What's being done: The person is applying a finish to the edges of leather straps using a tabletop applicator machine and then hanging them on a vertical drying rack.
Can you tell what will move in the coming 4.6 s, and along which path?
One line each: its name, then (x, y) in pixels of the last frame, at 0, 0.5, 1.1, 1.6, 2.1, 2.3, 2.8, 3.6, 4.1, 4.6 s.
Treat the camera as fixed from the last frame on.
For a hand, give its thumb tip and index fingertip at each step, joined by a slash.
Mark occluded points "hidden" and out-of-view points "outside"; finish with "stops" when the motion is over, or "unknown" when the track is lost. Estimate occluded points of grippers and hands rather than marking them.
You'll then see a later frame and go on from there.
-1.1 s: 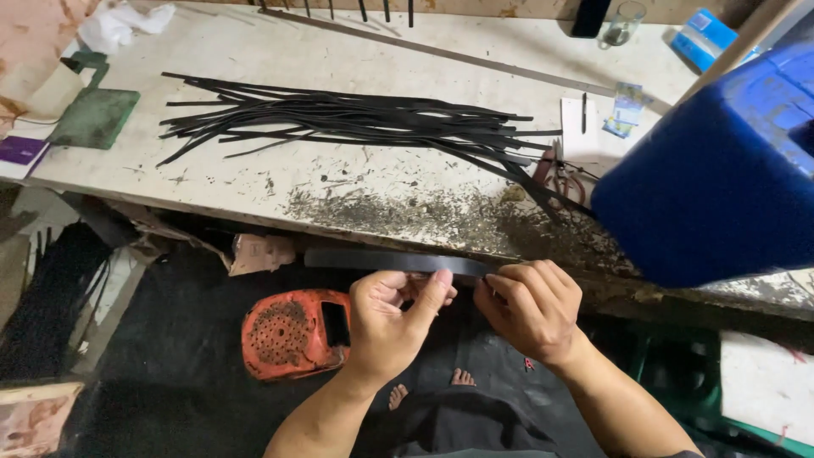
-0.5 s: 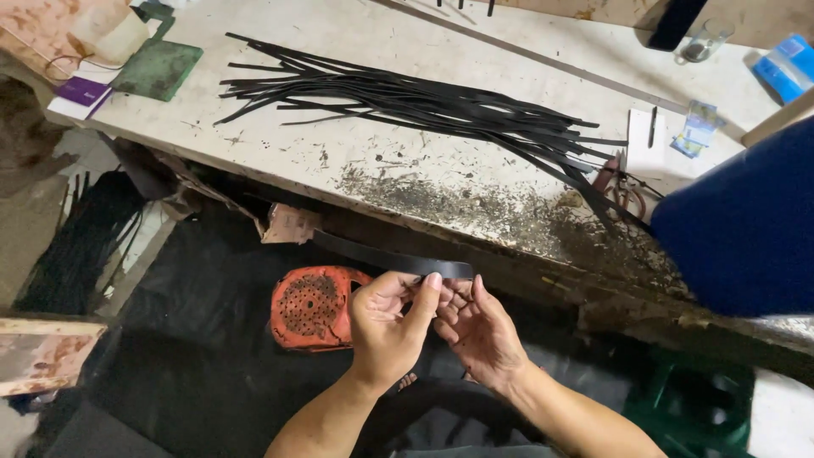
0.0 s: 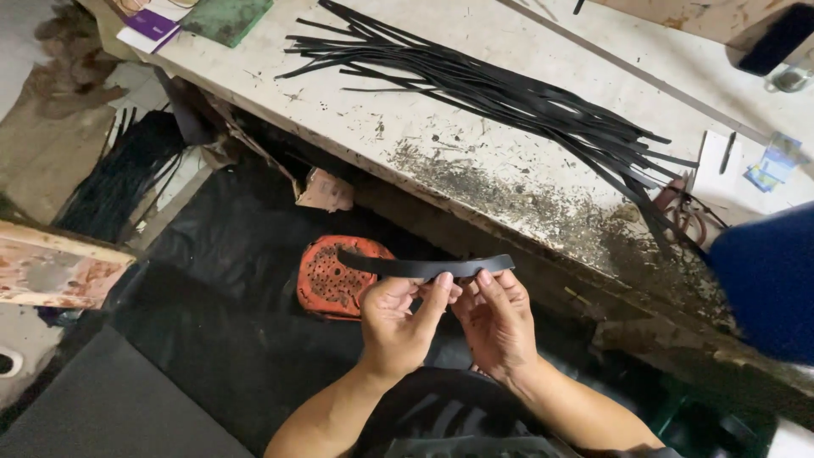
long black leather strap: (458, 268) (438, 279) (443, 283) (449, 281) (461, 286) (465, 285) (474, 289) (499, 299) (518, 300) (533, 291)
left hand: (447, 281)/(455, 289) (417, 296)/(421, 299) (425, 295)/(435, 305) (434, 294)/(440, 307) (442, 294)/(451, 308) (445, 298)/(451, 310) (457, 300)/(467, 316) (473, 306)/(480, 325) (487, 301)/(495, 322) (487, 292)/(495, 311)
right hand: (485, 275)/(486, 292) (479, 282)/(475, 293) (470, 287)/(467, 299) (484, 286)/(480, 299) (499, 288)/(493, 300) (501, 288)/(493, 296) (519, 295)/(507, 305) (549, 310)/(541, 319) (575, 312)/(563, 315) (641, 308)/(633, 318)

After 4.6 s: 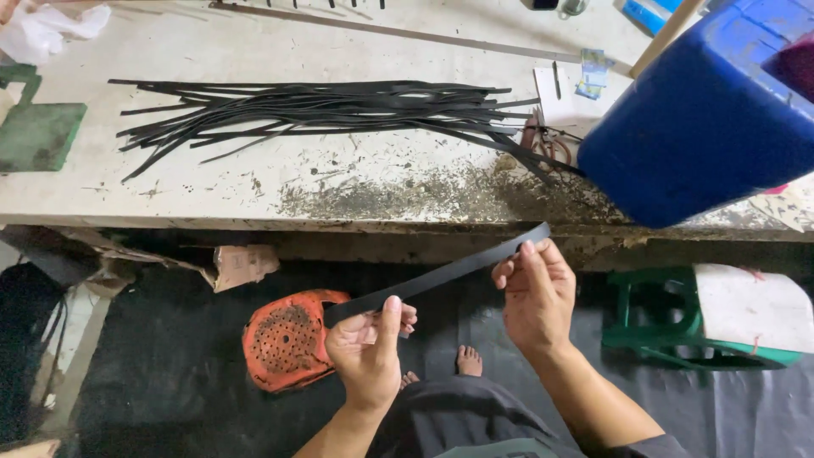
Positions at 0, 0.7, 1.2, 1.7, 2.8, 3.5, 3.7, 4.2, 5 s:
long black leather strap: (435, 277) (463, 255) (437, 263) (373, 273) (273, 96) (199, 23) (184, 24) outside outside
left hand: (393, 300)/(411, 312) (422, 289)/(430, 296) (419, 281)/(425, 302) (347, 292)/(352, 316) (231, 67)/(205, 116) outside outside outside outside
right hand: (527, 247)/(525, 259) (548, 219)/(559, 220) (477, 224)/(490, 235) (407, 223)/(420, 236) (303, 48)/(320, 56) outside outside outside outside

